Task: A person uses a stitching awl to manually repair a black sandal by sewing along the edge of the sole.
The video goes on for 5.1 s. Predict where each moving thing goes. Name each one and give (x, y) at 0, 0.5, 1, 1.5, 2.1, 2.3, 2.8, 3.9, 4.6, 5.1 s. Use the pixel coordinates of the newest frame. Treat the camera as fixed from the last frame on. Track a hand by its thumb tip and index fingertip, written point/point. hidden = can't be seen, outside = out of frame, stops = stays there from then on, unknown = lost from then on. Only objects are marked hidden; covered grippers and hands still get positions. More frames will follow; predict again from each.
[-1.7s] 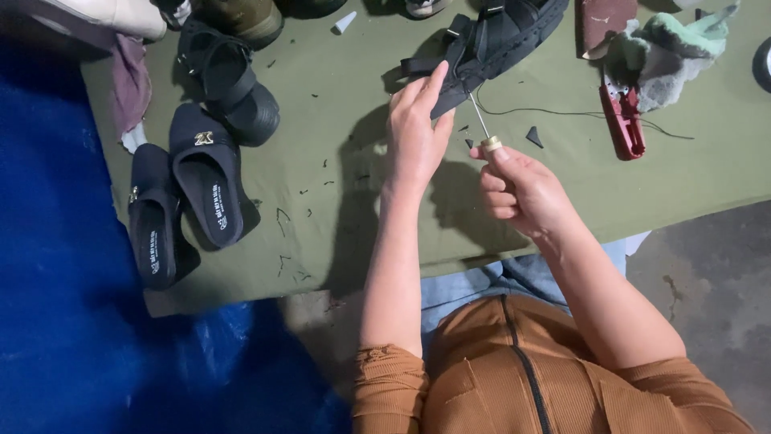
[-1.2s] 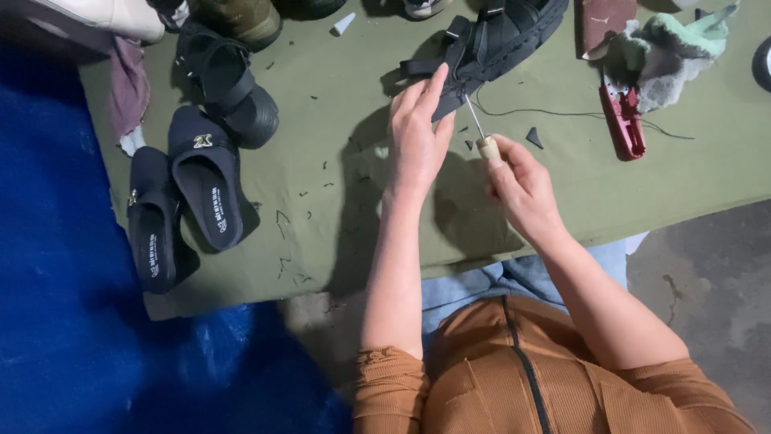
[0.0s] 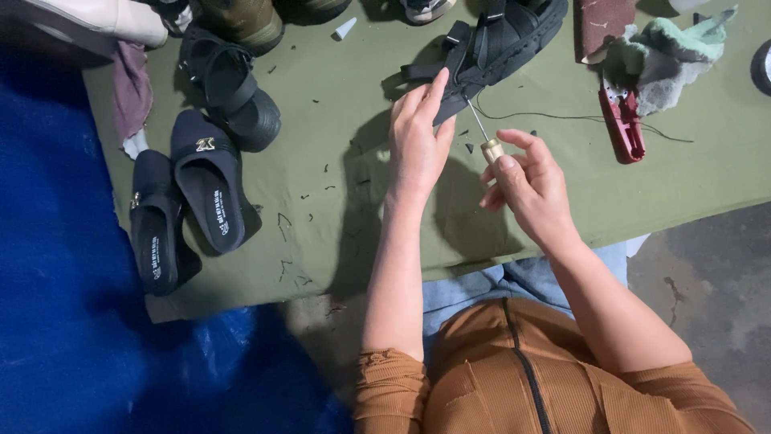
wooden-handled stitching awl: (494, 153) (499, 151) (508, 151) (510, 151) (513, 148) (516, 147) (522, 141) (554, 150) (502, 146) (500, 144)
left hand: (446, 115)/(444, 72) (447, 118)/(444, 71) (445, 116)/(443, 74) (447, 121)/(444, 73) (448, 120)/(446, 74) (449, 122)/(446, 75) (447, 121)/(447, 75) (446, 127)/(450, 80) (462, 125)/(460, 85) (458, 109)/(451, 65)
right hand: (503, 157)/(499, 136) (500, 159)/(505, 138) (506, 162)/(510, 143) (511, 152)/(508, 146) (513, 158)/(513, 138) (520, 158)/(522, 143) (524, 154)/(529, 135) (552, 158)/(558, 152) (509, 163)/(510, 138) (478, 109)/(492, 94)

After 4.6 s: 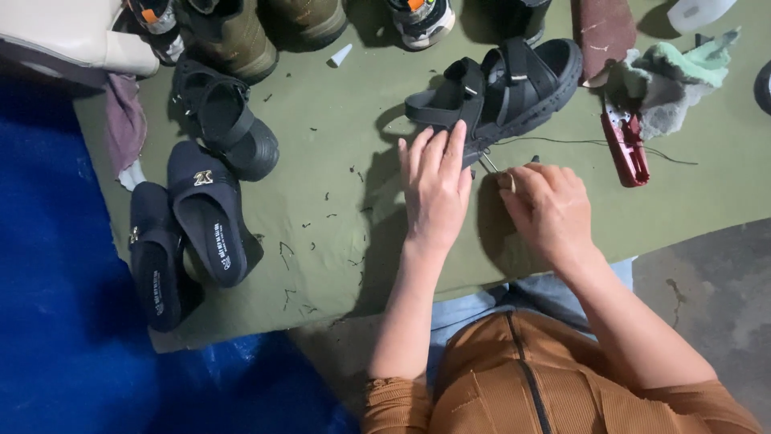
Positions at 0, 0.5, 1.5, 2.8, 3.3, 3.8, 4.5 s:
long black thread: (578, 141) (582, 137) (586, 136) (591, 139) stops
left hand: (464, 160)/(462, 124) (460, 145)/(451, 104) (460, 145)/(450, 104) (461, 151)/(453, 110) stops
right hand: (512, 194)/(513, 170) (480, 144)/(493, 127) (497, 132)/(501, 115) (510, 132)/(507, 129) (515, 134)/(509, 134) (522, 132)/(514, 132) (529, 124)/(529, 128)

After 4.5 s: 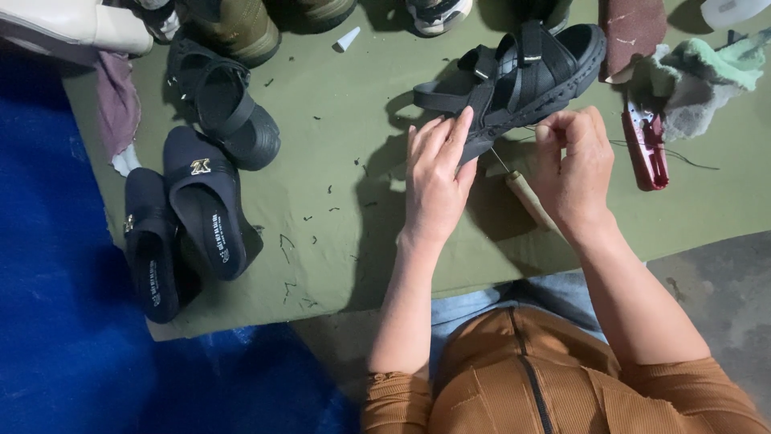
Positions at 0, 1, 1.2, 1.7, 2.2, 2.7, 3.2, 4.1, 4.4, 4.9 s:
wooden-handled stitching awl: (519, 186) (519, 186) (519, 186) (519, 186) (519, 186) (519, 186) (519, 186) (519, 186) (518, 185) (563, 215)
long black thread: (617, 142) (539, 125) (539, 125) (539, 125) (539, 124) (531, 126) (600, 161) (613, 155) stops
left hand: (474, 149)/(470, 109) (475, 150)/(469, 108) (474, 149)/(469, 109) (473, 150)/(468, 109) (473, 148)/(468, 108) (472, 145)/(466, 103) (472, 153)/(467, 105) (477, 142)/(478, 107) (476, 144)/(479, 104) (460, 142)/(483, 106)
right hand: (548, 123)/(548, 128) (556, 117)/(559, 123) (557, 117)/(559, 123) (559, 115)/(561, 123) (558, 115)/(559, 122) (551, 131)/(551, 135) (672, 186)/(681, 168) (594, 237)/(599, 212) (520, 213)/(535, 191) (570, 238)/(552, 210)

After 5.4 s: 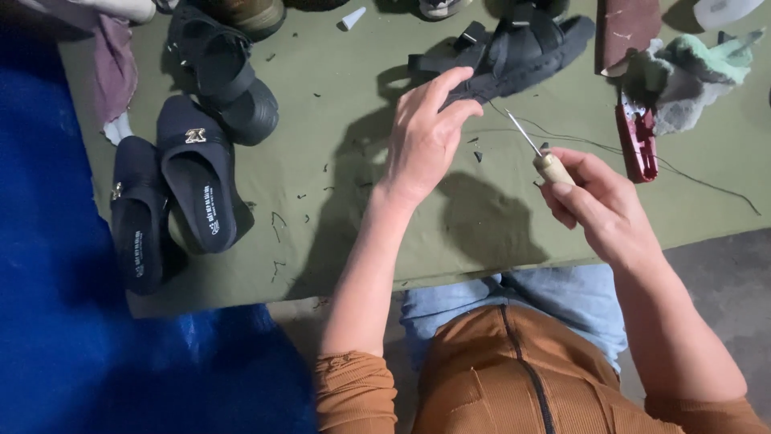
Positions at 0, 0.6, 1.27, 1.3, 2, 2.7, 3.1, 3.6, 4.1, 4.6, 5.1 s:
wooden-handled stitching awl: (552, 169) (516, 170) (527, 178) (532, 178) (536, 161) (523, 141) (530, 143) (522, 144) (529, 233) (631, 200) (507, 168)
long black thread: (608, 148) (608, 148) (608, 148) (608, 148) (608, 148) (598, 136) (599, 136) (600, 135) (559, 191) (553, 218) (584, 192)
left hand: (446, 112)/(475, 113) (460, 132)/(476, 101) (449, 133)/(466, 102) (449, 132)/(466, 102) (468, 125)/(471, 88) (475, 123)/(472, 90) (473, 124)/(472, 91) (474, 122)/(473, 92) (477, 127)/(481, 120) (466, 125)/(468, 128) (468, 126)/(456, 127)
right hand: (557, 184)/(542, 160) (519, 175)/(508, 156) (526, 186)/(520, 168) (532, 184)/(525, 167) (495, 153)/(498, 154) (487, 151)/(484, 144) (495, 148)/(493, 139) (483, 154)/(478, 138) (485, 237)/(473, 216) (597, 208)/(623, 158) (509, 185)/(507, 142)

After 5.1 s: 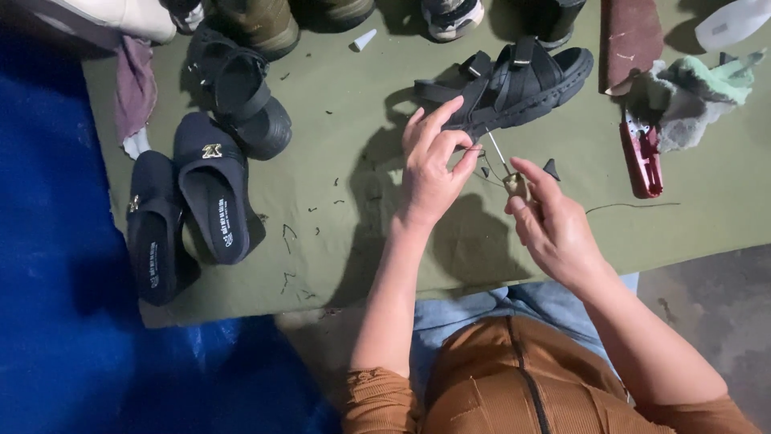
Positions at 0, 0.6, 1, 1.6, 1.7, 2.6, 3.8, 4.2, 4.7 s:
wooden-handled stitching awl: (516, 186) (508, 184) (509, 177) (491, 148) (490, 148) (513, 182) (520, 198) (508, 203) (509, 198)
left hand: (477, 144)/(466, 146) (476, 143)/(465, 142) (473, 141)/(453, 96) (457, 139)/(436, 80) (454, 137)/(439, 78) (456, 150)/(455, 86) (451, 152)/(461, 96) (458, 157)/(462, 95) (461, 156)/(461, 97)
right hand: (517, 202)/(515, 160) (511, 195)/(502, 159) (512, 193)/(505, 160) (520, 183)/(505, 154) (520, 182)/(504, 155) (514, 197)/(515, 173) (528, 200)/(505, 188) (513, 203)/(491, 196) (516, 198)/(495, 188)

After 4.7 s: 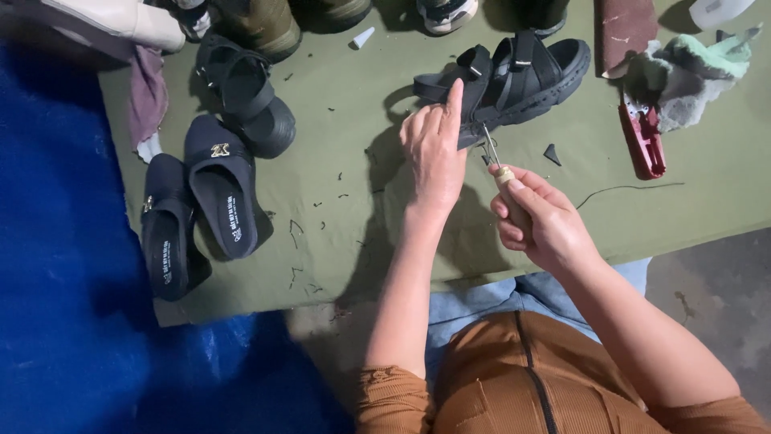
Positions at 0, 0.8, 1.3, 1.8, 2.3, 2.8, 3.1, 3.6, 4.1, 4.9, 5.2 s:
black strappy sandal: (506, 84) (506, 84) (506, 90) (505, 83) (501, 78) (502, 73) (501, 70) (497, 66) (497, 61) (498, 65) (502, 68)
wooden-handled stitching awl: (506, 180) (503, 155) (494, 148) (508, 158) (506, 163) (503, 151) (502, 151) (497, 146) (502, 144) (506, 145) (502, 150)
left hand: (459, 145)/(455, 84) (461, 130)/(460, 84) (460, 125)/(458, 88) (460, 130)/(462, 88) (459, 125)/(460, 84) (458, 133)/(461, 83) (456, 133)/(459, 82) (452, 132)/(457, 78) stops
right hand: (512, 179)/(492, 171) (516, 189)/(511, 159) (517, 184)/(509, 148) (509, 179)/(515, 154) (516, 154)/(489, 155) (504, 168)/(512, 136) (509, 145)/(486, 140) (496, 160)/(496, 131) (514, 135)/(483, 134) (519, 136)/(493, 141) (512, 145)/(485, 143)

